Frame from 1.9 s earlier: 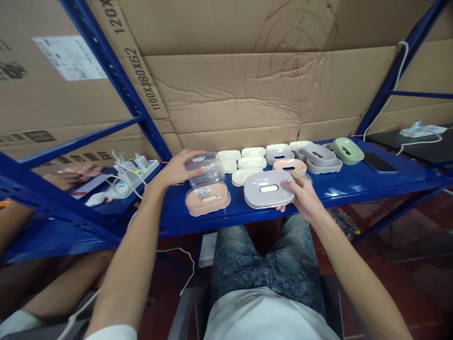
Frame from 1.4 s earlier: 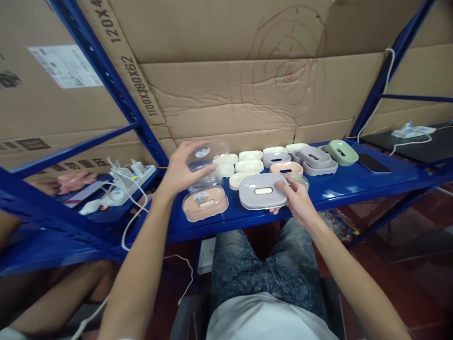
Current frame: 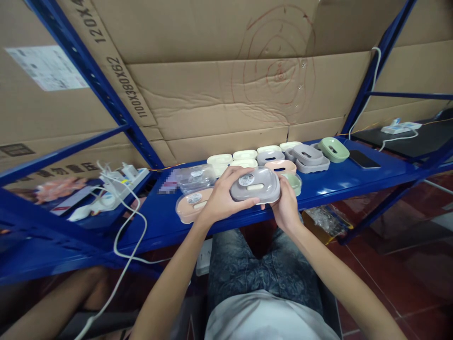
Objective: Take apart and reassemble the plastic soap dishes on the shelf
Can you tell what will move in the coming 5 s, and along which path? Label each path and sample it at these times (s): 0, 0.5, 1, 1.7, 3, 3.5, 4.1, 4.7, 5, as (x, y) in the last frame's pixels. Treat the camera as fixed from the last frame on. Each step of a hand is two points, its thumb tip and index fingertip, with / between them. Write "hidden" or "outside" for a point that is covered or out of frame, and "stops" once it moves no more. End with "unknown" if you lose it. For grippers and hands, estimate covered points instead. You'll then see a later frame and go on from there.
gray soap dish: (255, 187) (254, 187) (253, 189) (253, 190) (245, 189) (248, 189) (249, 190) (246, 194) (242, 196)
clear plastic lid: (253, 182) (252, 182) (253, 183) (251, 184) (245, 185) (248, 185) (249, 187) (246, 191) (242, 191)
left hand: (259, 200)/(256, 171) (259, 201)/(257, 171) (260, 202)/(258, 173) (259, 203)/(256, 174) (236, 179)/(235, 174) (237, 184)/(236, 181) (251, 196)/(251, 182) (249, 204)/(247, 186) (236, 207)/(230, 186)
right hand: (279, 175)/(271, 173) (277, 176)/(269, 174) (276, 176)/(268, 174) (274, 176)/(266, 177) (288, 175)/(286, 169) (285, 192)/(281, 177) (289, 194)/(283, 177) (283, 196)/(278, 179) (283, 196)/(278, 179)

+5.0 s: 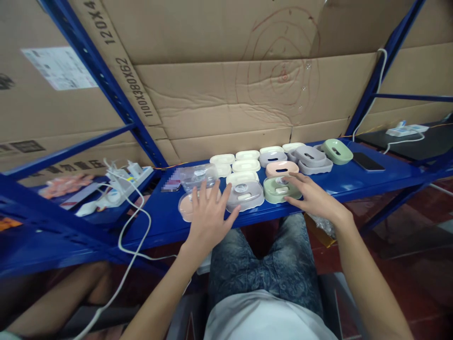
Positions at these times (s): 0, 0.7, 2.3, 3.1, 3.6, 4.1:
pink soap dish shell: (282, 169) (282, 169) hidden (277, 168) (273, 142) (258, 151)
cream soap dish insert: (242, 178) (242, 178) hidden (244, 162) (246, 151) (257, 156)

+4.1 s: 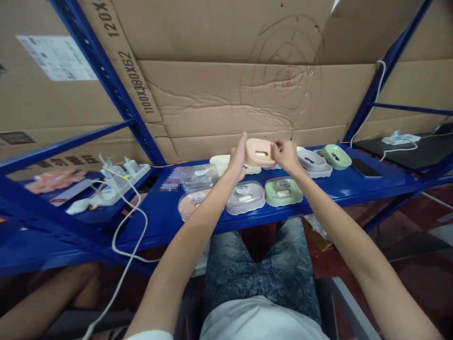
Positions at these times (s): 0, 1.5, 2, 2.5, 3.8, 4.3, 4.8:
pink soap dish shell: (260, 153) (269, 152) (264, 157) (254, 162) (260, 163) (262, 160) (264, 158)
cream soap dish insert: (259, 158) (270, 155) (264, 157) (254, 162) hidden hidden hidden
clear plastic lid: (200, 176) (200, 176) (200, 174) (239, 148) (259, 158) (262, 156) (265, 153)
right hand: (273, 143)/(269, 146) (279, 145)/(276, 145) (273, 148)/(272, 149) (268, 145)/(261, 151) (271, 151)/(264, 153) unknown

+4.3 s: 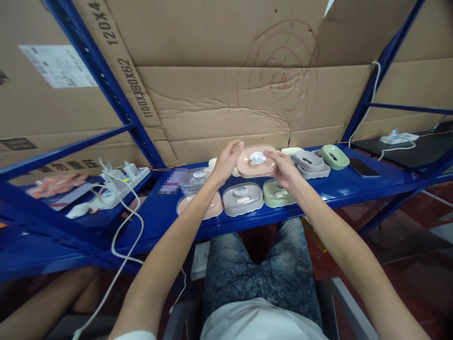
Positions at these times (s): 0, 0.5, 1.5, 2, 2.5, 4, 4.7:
pink soap dish shell: (260, 162) (261, 159) (270, 176) stops
clear plastic lid: (259, 157) (263, 154) (271, 173) stops
gray soap dish shell: (309, 161) (309, 161) (309, 161) (309, 161) (309, 161) (302, 145) (297, 150)
left hand: (250, 147)/(247, 144) (249, 148)/(244, 146) (251, 206)/(251, 184) (232, 217)/(228, 193) (233, 214)/(230, 193) (238, 169)/(242, 162) (242, 174)/(240, 168)

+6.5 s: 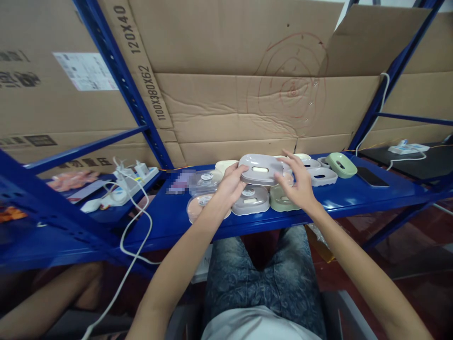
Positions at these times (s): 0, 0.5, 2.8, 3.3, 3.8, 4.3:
gray soap dish shell: (261, 170) (270, 163) (262, 171) (264, 170) (267, 168) (267, 169)
cream soap dish insert: (260, 171) (270, 164) hidden hidden hidden hidden
clear plastic lid: (206, 180) (206, 180) (262, 167) (264, 166) (270, 161) (269, 163)
left hand: (252, 166)/(250, 162) (236, 166)/(233, 153) (271, 182)/(270, 155) (272, 181)/(271, 155) (259, 151)/(253, 146) (256, 157)/(258, 159)
right hand: (275, 173)/(277, 162) (280, 162)/(283, 163) (275, 153)/(264, 161) (277, 154)/(267, 160) (280, 154)/(274, 158) (280, 157)/(279, 152)

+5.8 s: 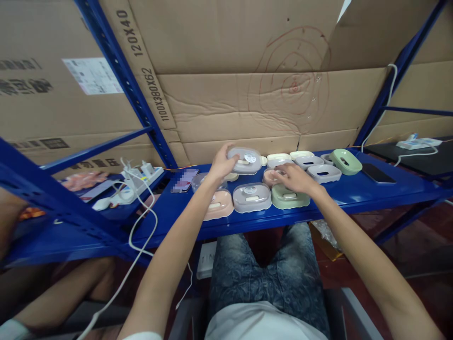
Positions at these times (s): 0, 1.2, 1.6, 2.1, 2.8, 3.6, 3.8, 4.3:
pink soap dish shell: (276, 178) (287, 175) stops
clear plastic lid: (277, 174) (288, 172) stops
gray soap dish shell: (324, 173) (324, 173) (324, 173) (324, 173) (322, 172) (325, 172) (328, 167) (316, 143)
cream soap dish insert: (231, 177) (231, 177) (231, 177) (231, 177) (230, 175) (234, 167) (236, 160) (263, 140)
right hand: (270, 172)/(272, 172) (276, 172)/(281, 172) (276, 172)/(282, 173) (292, 154)/(289, 161) (314, 180)/(317, 175) (313, 179)/(320, 176) (315, 177)/(324, 172) (298, 150)/(316, 139)

